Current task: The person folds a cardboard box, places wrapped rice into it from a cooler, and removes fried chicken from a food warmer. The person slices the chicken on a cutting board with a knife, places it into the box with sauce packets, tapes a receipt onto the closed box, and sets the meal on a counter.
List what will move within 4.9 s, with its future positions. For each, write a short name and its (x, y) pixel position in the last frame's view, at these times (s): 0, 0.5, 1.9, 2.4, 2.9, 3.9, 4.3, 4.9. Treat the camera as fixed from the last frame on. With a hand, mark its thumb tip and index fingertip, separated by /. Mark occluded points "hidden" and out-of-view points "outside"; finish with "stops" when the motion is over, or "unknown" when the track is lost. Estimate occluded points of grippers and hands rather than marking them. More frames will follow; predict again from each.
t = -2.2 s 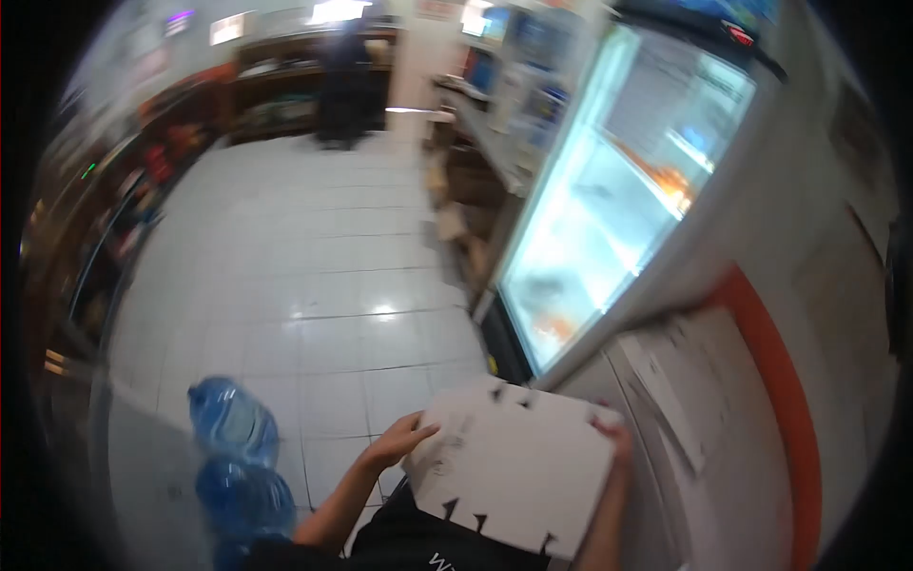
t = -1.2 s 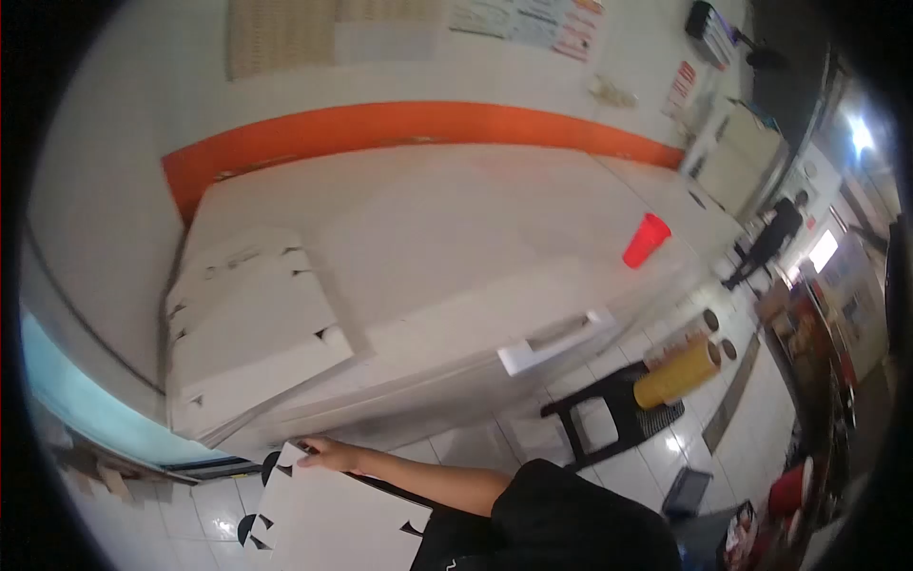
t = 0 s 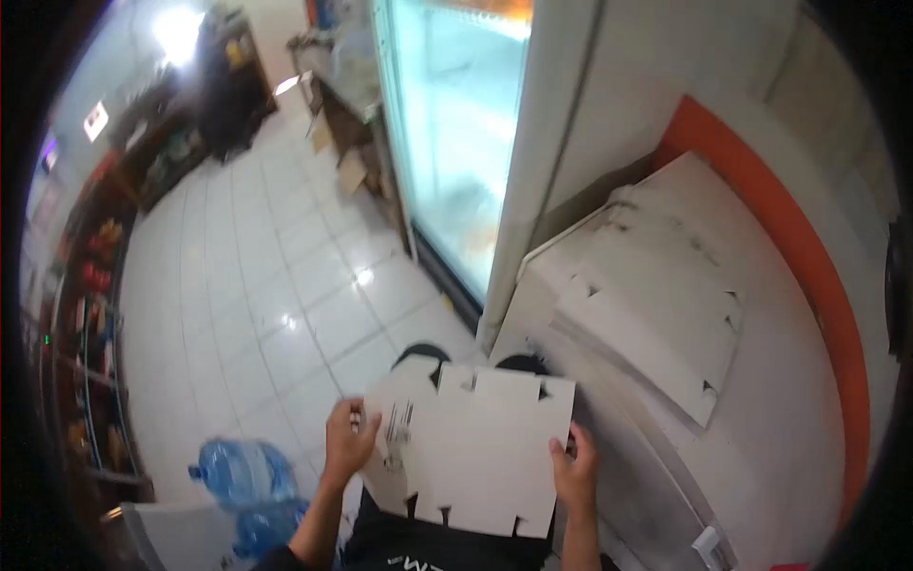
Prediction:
stack of flat white cardboard box blanks: (471, 445) (468, 446) hidden (439, 396) (439, 396) (461, 419) (467, 425) (466, 441)
stack of flat white cardboard box blanks: hidden hidden (457, 449) (438, 519) (456, 455) (478, 458) (601, 508) (763, 456)
left hand: (372, 413)/(362, 403) (370, 407)/(370, 403) (362, 420)/(357, 411) (295, 453)/(304, 440) (346, 425)/(337, 400) (376, 431)/(380, 419) (402, 392)/(389, 376) (388, 394)/(383, 373)
right hand: (554, 439)/(566, 423) (558, 430)/(568, 421) (544, 423)/(563, 407) (588, 517)/(571, 500) (563, 462)/(563, 443) (566, 483)/(576, 455) (707, 547)/(722, 529) (799, 509)/(792, 506)

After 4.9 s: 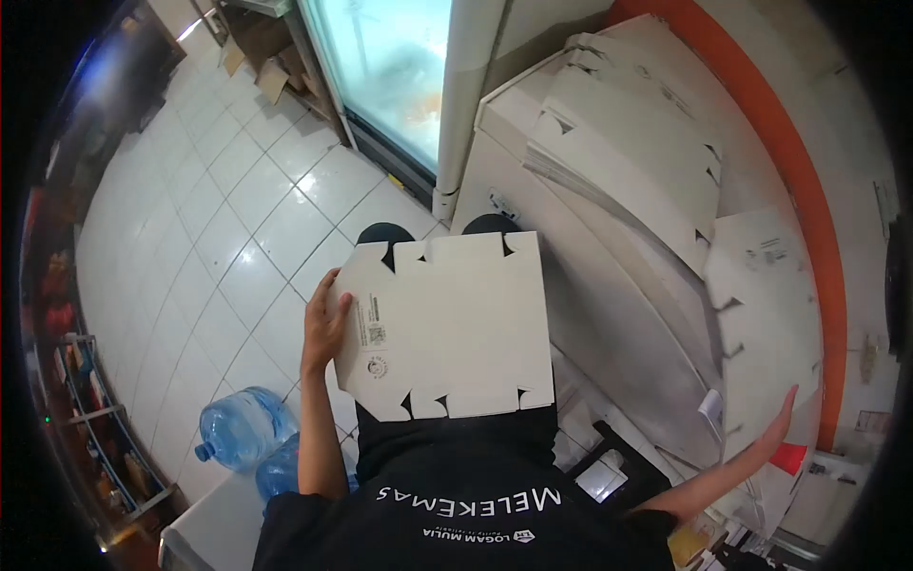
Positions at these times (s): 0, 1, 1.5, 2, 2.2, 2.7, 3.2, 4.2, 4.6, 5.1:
stack of flat white cardboard box blanks: (445, 325) (459, 323) (460, 325) (456, 326) (441, 344) (437, 449) (412, 326) (431, 305) (428, 239) (438, 349)
stack of flat white cardboard box blanks: (766, 328) (751, 339) (760, 346) (746, 340) stops
left hand: (348, 293)/(337, 271) (346, 293)/(340, 273) (347, 293)/(343, 274) (346, 299)/(337, 270) (340, 292)/(335, 260) (313, 344)/(301, 314) (318, 337)/(298, 314) (286, 333)/(261, 299) (254, 313)/(221, 277) (361, 372)/(335, 339)
right hand: (797, 392)/(787, 387) (773, 382)/(779, 378) (776, 389)/(788, 389) (824, 456)/(822, 445) (825, 389)/(829, 380) (512, 304)/(522, 264) (527, 304)/(535, 262) (566, 321)/(596, 277) (583, 306)/(636, 242) (522, 358)/(538, 313)

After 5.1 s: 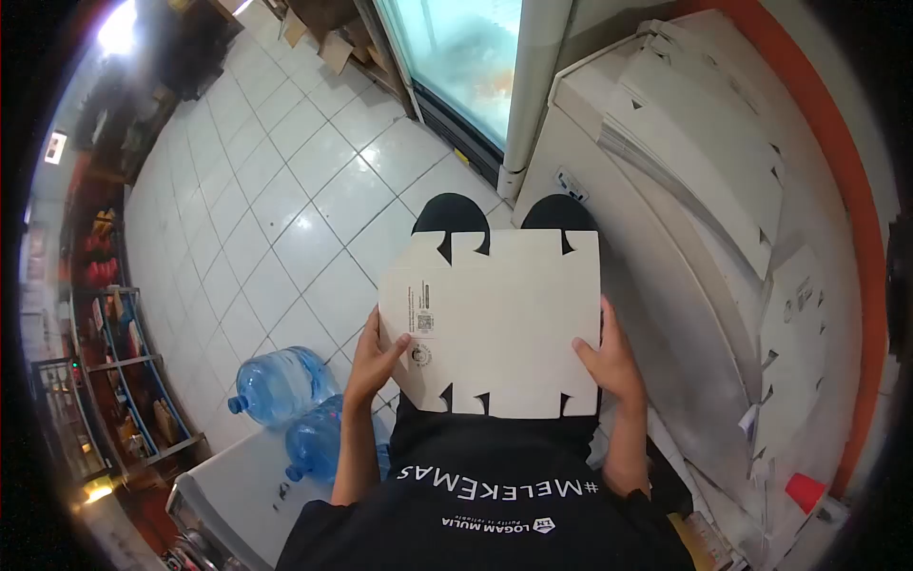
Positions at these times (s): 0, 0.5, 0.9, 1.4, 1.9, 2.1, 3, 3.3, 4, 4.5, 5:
stack of flat white cardboard box blanks: (492, 323) (503, 324) (502, 324) (493, 342) (499, 339) (502, 335) (503, 340) (502, 348) (447, 297) (488, 295) (491, 329)
left hand: (412, 337)/(389, 302) (505, 271)/(519, 224) (496, 260)/(519, 220) (513, 291)/(518, 277) (518, 277)/(526, 264) (523, 270)/(525, 262) (475, 293)/(485, 269) (497, 288)/(504, 254) (355, 238)/(348, 222) (477, 410)/(489, 389) (435, 280)/(441, 241)
right hand: (576, 342)/(597, 297) (557, 258)/(552, 211) (554, 245)/(547, 226) (548, 291)/(550, 294) (571, 271)/(568, 227) (572, 271)/(570, 239) (583, 275)/(568, 264) (568, 295)/(562, 273) (696, 380)/(623, 305) (509, 240)/(497, 206) (484, 277)/(478, 236)

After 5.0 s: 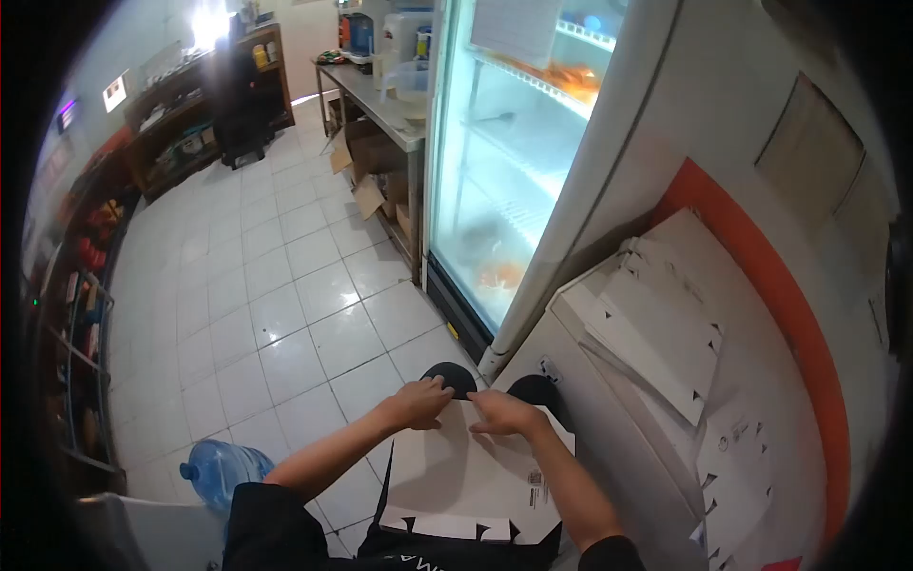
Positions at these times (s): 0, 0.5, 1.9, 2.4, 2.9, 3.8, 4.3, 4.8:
stack of flat white cardboard box blanks: (474, 471) (480, 484) (482, 490) (463, 459) (469, 438) (491, 437) (482, 411) (504, 440)
left hand: (436, 427)/(446, 398) (435, 445)/(437, 438) (419, 443)/(432, 434) (427, 426)/(425, 415) (409, 478)/(397, 471) (440, 516)/(452, 496) (439, 465)/(427, 462) (310, 438)/(304, 398)
right hand: (474, 431)/(473, 400) (461, 440)/(464, 441) (491, 435)/(486, 420) (486, 420)/(488, 414) (479, 531)/(489, 499) (525, 508)/(526, 500) (503, 465)/(510, 460) (517, 507)/(513, 507)

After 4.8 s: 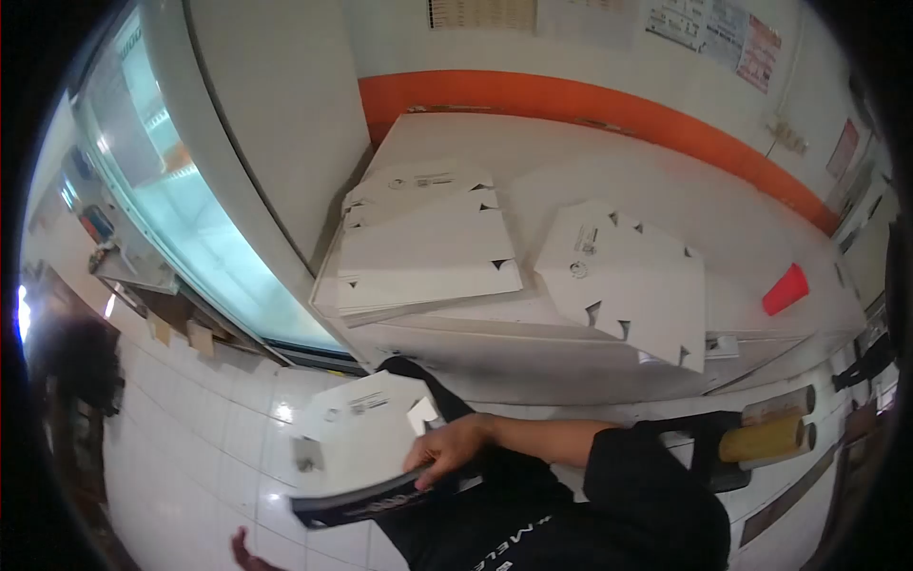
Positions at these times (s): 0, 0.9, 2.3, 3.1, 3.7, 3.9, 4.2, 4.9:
stack of flat white cardboard box blanks: (374, 445) (600, 177) hidden (622, 196) stops
stack of flat white cardboard box blanks: (628, 278) (628, 278) (651, 355) (397, 459) (399, 452) (392, 454) (400, 459) (407, 468)
left hand: (259, 556)/(241, 534) (339, 492)/(306, 478) (435, 474)/(445, 421) (334, 494)/(327, 488) (322, 466)/(302, 458) (319, 435)/(293, 415) (341, 424)/(336, 415) (345, 425)/(344, 411)
right hand: (421, 491)/(430, 488) (629, 218)/(630, 210) (735, 435)/(763, 436) (463, 438)/(461, 429) (383, 382)/(375, 365) (384, 386)/(373, 371) (388, 385)/(379, 372) (379, 380)/(385, 381)

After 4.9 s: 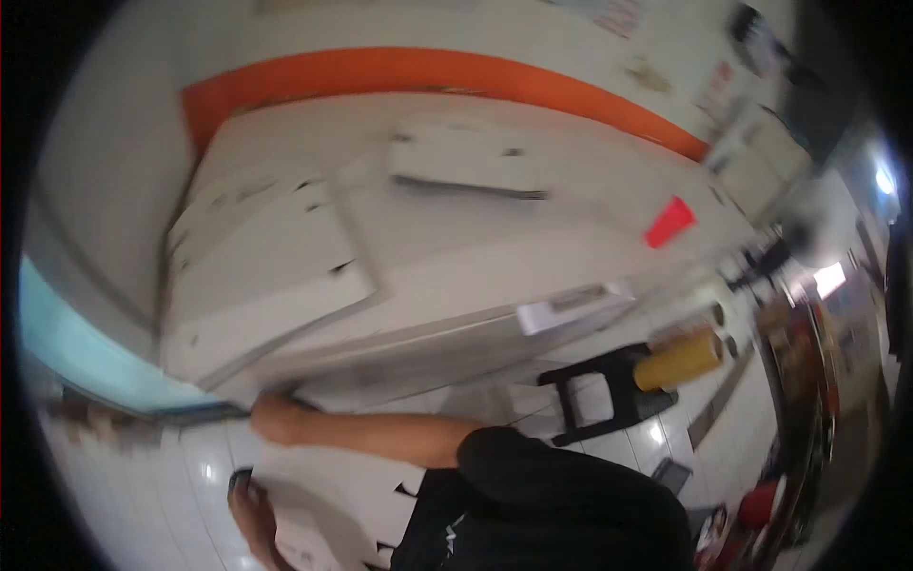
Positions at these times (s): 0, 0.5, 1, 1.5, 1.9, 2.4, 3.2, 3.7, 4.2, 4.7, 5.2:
stack of flat white cardboard box blanks: (335, 507) (336, 483) (336, 482) (354, 485) (347, 481) (356, 492) (343, 514) (286, 516) (277, 503) (334, 501) (338, 504)
left hand: (256, 490)/(247, 475) (274, 489)/(252, 459) (280, 485)/(263, 467) (292, 475)/(285, 470) (296, 474)/(284, 468) (290, 476)/(274, 461) (292, 493)/(273, 489) (226, 535)/(219, 530) outside/(318, 563) (261, 546)/(243, 544) (259, 532)/(249, 532)
right hand: (266, 428)/(272, 427) (291, 464)/(274, 454) (271, 460)/(264, 451) (290, 477)/(290, 467) (298, 452)/(293, 439) (299, 464)/(292, 448) (301, 456)/(294, 455) (318, 452)/(285, 418) (210, 483)/(188, 462) (279, 498)/(248, 488) (279, 508)/(246, 497)

